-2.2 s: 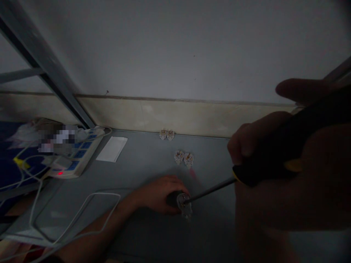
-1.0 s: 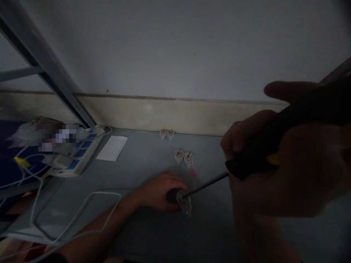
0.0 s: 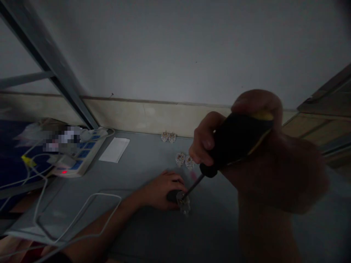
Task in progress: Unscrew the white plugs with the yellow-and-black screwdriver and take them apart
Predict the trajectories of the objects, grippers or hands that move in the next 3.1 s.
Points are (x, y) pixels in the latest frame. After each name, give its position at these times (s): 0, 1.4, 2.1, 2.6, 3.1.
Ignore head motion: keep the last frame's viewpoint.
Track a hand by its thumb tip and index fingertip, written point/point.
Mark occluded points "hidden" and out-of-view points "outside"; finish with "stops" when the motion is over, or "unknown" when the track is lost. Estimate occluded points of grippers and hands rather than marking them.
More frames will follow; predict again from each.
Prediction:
yellow-and-black screwdriver: (228, 148) (248, 148) (230, 145) (233, 143) (246, 153)

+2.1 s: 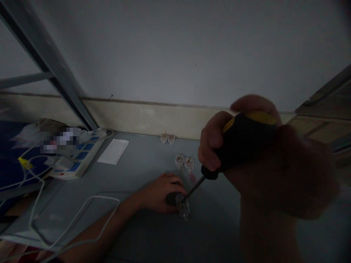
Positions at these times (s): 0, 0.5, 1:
yellow-and-black screwdriver: (230, 150) (233, 148) (246, 158)

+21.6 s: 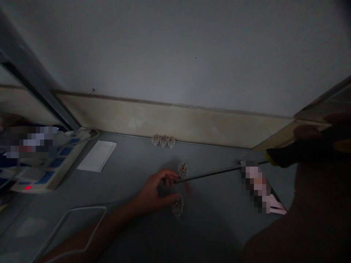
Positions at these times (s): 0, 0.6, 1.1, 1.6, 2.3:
yellow-and-black screwdriver: hidden hidden (258, 149) (233, 188) (207, 194)
left hand: (177, 196)/(177, 179) (170, 188)/(172, 188) (167, 189)/(171, 183) (169, 195)/(166, 194) (161, 185)/(159, 181)

